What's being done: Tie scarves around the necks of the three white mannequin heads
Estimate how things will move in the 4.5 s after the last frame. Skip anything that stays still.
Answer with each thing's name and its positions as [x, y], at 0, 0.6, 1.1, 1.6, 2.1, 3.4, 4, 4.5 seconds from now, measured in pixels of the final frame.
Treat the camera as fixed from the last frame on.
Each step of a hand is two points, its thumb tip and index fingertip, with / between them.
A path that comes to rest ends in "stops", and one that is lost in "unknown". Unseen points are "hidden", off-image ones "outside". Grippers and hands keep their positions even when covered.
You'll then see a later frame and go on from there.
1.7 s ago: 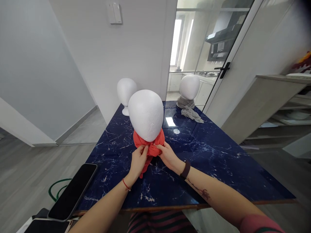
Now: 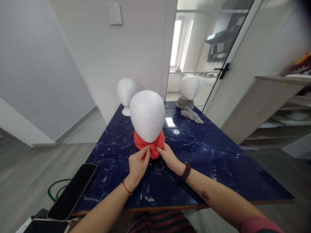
coral pink scarf: [152, 148] [151, 146] [151, 147] [152, 148] [151, 148] [152, 152] [151, 158] [150, 164]
left hand: [149, 151]/[151, 147] [146, 150]/[148, 147] [148, 150]/[147, 147] [148, 151]/[147, 145] [138, 152]/[138, 149] [141, 152]/[140, 153] [147, 160]/[147, 163] [152, 152]/[152, 153]
right hand: [154, 146]/[152, 141] [151, 153]/[150, 146] [154, 148]/[155, 148] [162, 141]/[161, 143] [171, 133]/[168, 133] [150, 189]/[141, 179] [153, 150]/[156, 151] [152, 154]/[154, 151]

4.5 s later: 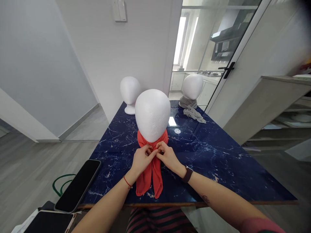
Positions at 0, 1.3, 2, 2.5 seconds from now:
left hand: [155, 151]/[154, 151] [140, 141]/[141, 149] [140, 140]/[136, 134] [149, 147]/[143, 138]
right hand: [155, 153]/[156, 149] [156, 154]/[159, 149] [168, 134]/[166, 133] [167, 135]/[166, 131]

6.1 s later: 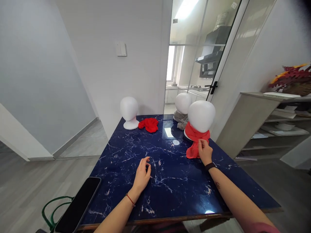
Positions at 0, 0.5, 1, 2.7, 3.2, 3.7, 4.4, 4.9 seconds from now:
white foam mannequin head: [129, 111] [129, 111] [129, 111] [127, 110] [141, 125] [140, 128] [139, 133] [142, 133]
bright red scarf: [149, 125] [149, 125] [149, 125] [149, 124] [157, 132] [171, 143] [171, 145] [172, 146]
left hand: [149, 165]/[151, 158] [148, 165]/[151, 160] [148, 166]/[153, 162] [134, 122]/[128, 121] [144, 143]/[135, 136] unknown
right hand: [199, 142]/[198, 141] [187, 147]/[186, 146] [188, 146]/[187, 146] [150, 131]/[152, 129] [155, 140]/[156, 139] [177, 154]/[181, 153] [180, 145]/[183, 141] [179, 148]/[183, 141]

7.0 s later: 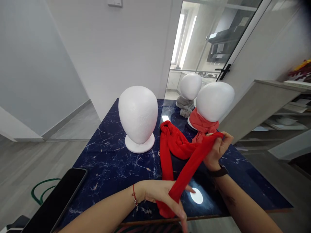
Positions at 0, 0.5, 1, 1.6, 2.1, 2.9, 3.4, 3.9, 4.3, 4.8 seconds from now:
bright red scarf: [179, 152] [184, 158] [159, 153] [146, 197] [154, 170] outside [153, 170] outside [176, 173] outside
left hand: [188, 224]/[203, 207] [160, 186]/[167, 188] [81, 167]/[92, 182] [135, 193]/[125, 212] [99, 205]/[109, 190] [142, 206]/[162, 168] [93, 181]/[110, 157] outside/[186, 195] unknown
right hand: [219, 135]/[220, 135] [256, 139]/[259, 139] [234, 132]/[229, 128] [152, 182]/[152, 156] [210, 155]/[208, 150] [195, 191]/[193, 150] [210, 153]/[198, 146] [201, 204]/[184, 190] [261, 137]/[248, 130] [188, 159]/[180, 138]

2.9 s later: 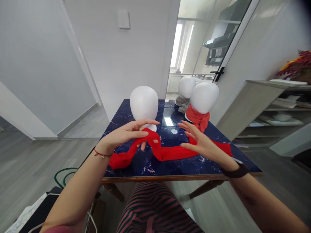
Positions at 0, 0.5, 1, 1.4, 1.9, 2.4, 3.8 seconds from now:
bright red scarf: [160, 151] [154, 127] [166, 151] [165, 122] [164, 153] [167, 135] [180, 71]
left hand: [149, 135]/[159, 125] [123, 133]/[131, 123] [172, 165]/[172, 140] [117, 142]/[128, 153] [142, 130]/[154, 147] [145, 159]/[151, 164] [109, 82]/[111, 76]
right hand: [181, 146]/[181, 124] [183, 114]/[179, 115] [176, 133]/[170, 133] [211, 107]/[208, 106] [175, 126]/[172, 116] [174, 117]/[168, 124] [181, 75]/[180, 77]

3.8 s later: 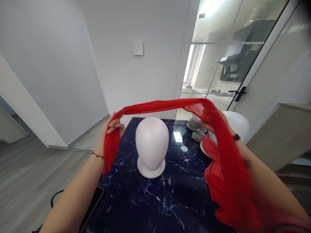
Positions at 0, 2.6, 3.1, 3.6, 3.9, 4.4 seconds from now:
bright red scarf: [199, 107] hidden [147, 209] [138, 133] [162, 176] [170, 184]

